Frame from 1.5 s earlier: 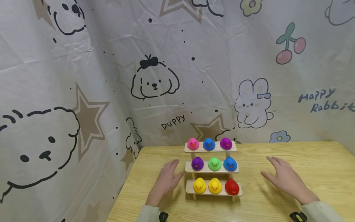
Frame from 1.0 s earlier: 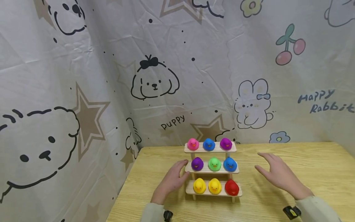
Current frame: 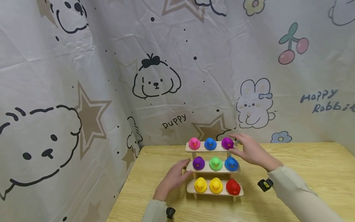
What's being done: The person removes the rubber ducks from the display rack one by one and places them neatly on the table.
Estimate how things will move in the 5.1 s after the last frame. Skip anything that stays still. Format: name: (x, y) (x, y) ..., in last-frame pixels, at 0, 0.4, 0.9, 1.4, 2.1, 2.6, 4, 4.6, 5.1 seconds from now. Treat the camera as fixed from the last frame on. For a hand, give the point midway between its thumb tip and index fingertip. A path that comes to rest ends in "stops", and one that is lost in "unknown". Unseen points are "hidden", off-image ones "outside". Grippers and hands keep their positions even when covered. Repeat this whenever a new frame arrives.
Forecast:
magenta rubber duck: (227, 143) (227, 143) (227, 143) (233, 143) (249, 147) (256, 156) (254, 165) stops
right hand: (227, 142) (224, 143) (224, 143) (229, 142) (245, 147) (252, 155) (250, 166) stops

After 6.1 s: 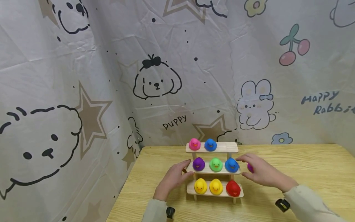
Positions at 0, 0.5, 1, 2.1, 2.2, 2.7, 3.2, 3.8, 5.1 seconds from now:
blue rubber duck: (232, 165) (232, 165) (231, 165) (245, 163) (247, 163) (257, 161) (263, 162) (269, 163) (270, 168)
right hand: (236, 166) (229, 165) (228, 165) (241, 163) (243, 162) (252, 160) (258, 160) (265, 162) (267, 167)

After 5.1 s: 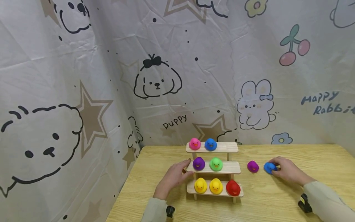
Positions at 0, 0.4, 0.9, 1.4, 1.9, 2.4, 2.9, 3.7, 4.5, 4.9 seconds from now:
right hand: (267, 167) (266, 167) (265, 166) (265, 166) (259, 169) (251, 177) (243, 183) (230, 189) (230, 187) (236, 186)

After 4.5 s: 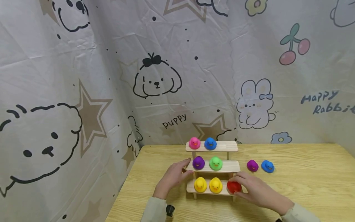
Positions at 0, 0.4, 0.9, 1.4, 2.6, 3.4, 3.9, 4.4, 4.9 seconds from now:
red rubber duck: (234, 187) (239, 185) (249, 182) (259, 178) (270, 172) (279, 169) (284, 168) stops
right hand: (230, 186) (235, 186) (246, 183) (252, 179) (266, 172) (275, 169) (279, 168) stops

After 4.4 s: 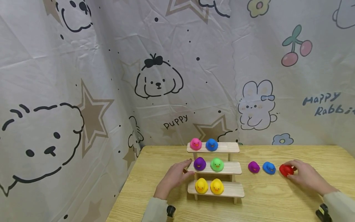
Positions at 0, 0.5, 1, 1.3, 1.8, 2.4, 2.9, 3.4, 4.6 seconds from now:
right hand: (282, 170) (282, 170) (281, 168) (281, 167) (281, 167) (276, 162) (261, 157) (245, 152) (216, 144)

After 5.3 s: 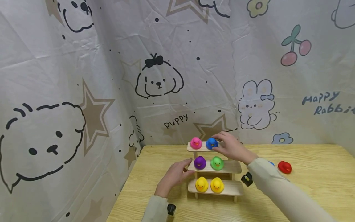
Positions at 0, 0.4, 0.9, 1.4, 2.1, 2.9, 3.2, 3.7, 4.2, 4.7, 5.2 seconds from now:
blue rubber duck: (212, 144) (211, 143) (214, 143) (223, 143) (238, 145) (256, 155) (259, 162) (259, 169) (258, 175) (258, 178) (258, 180)
right hand: (211, 143) (209, 143) (212, 143) (221, 143) (236, 145) (252, 155) (255, 161) (257, 169) (256, 174) (255, 177) (255, 179)

